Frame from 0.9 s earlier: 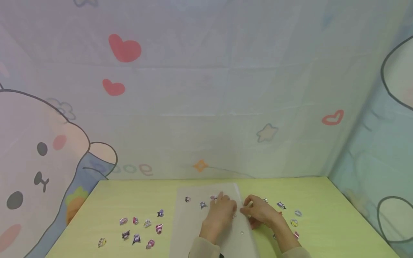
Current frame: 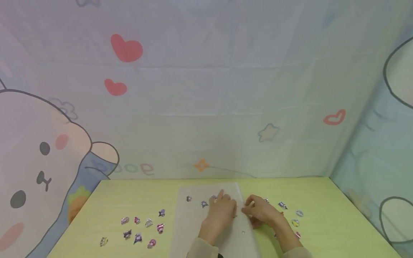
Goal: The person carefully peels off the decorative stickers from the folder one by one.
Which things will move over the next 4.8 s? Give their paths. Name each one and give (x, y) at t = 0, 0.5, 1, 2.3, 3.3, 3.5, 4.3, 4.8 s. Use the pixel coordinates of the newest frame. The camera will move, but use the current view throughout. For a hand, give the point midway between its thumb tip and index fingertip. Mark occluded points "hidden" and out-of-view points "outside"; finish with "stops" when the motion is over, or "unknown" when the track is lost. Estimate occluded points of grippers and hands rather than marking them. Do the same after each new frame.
red and white character sticker: hidden (218, 224) hidden (131, 251) stops
left hand: (238, 207) (223, 214) (182, 224) (142, 235) (189, 211) (205, 204) (224, 203) (224, 207)

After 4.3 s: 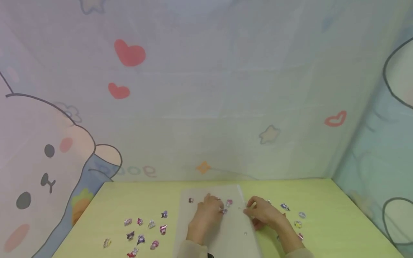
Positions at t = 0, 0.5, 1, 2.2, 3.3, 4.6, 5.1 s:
elongated pink character sticker: (225, 211) (224, 212) (224, 212) hidden hidden (119, 226) (120, 226)
left hand: (227, 205) (226, 208) (226, 207) (228, 207) (175, 208) (127, 217) (129, 218)

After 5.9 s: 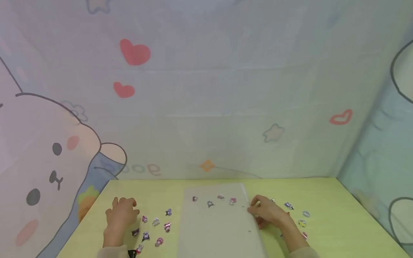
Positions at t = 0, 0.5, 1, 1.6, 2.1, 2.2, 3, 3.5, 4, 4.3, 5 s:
round pink character sticker: (232, 201) (232, 201) (232, 201) (232, 201) (233, 202) (233, 202) (233, 202) (227, 198) (186, 198) (164, 201) (158, 211)
left hand: (149, 203) (179, 200) (218, 199) (235, 195) (237, 196) (237, 196) (238, 194) (232, 192) (193, 189) (174, 195) (167, 203)

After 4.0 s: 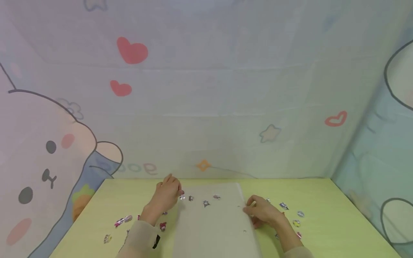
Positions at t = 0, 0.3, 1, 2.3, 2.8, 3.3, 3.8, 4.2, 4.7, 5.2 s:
round pink character sticker: (182, 197) (160, 201) (154, 210) hidden (154, 210) stops
dark purple pointy-eared character sticker: (206, 204) (206, 204) (206, 204) (206, 204) (206, 204) (206, 204) (206, 203) (206, 203) (197, 206) hidden
left hand: (189, 188) (170, 194) (163, 203) (193, 195) (206, 196) (210, 198) (211, 197) (211, 196) (204, 198) (182, 197)

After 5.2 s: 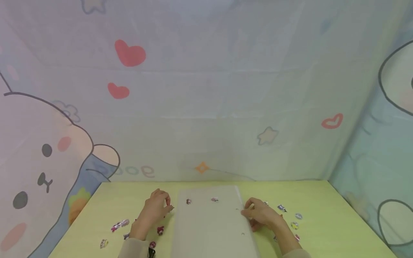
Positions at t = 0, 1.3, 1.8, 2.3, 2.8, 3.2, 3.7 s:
left hand: (180, 200) (149, 204) (149, 204) (162, 198) (198, 195) (211, 196) (219, 194)

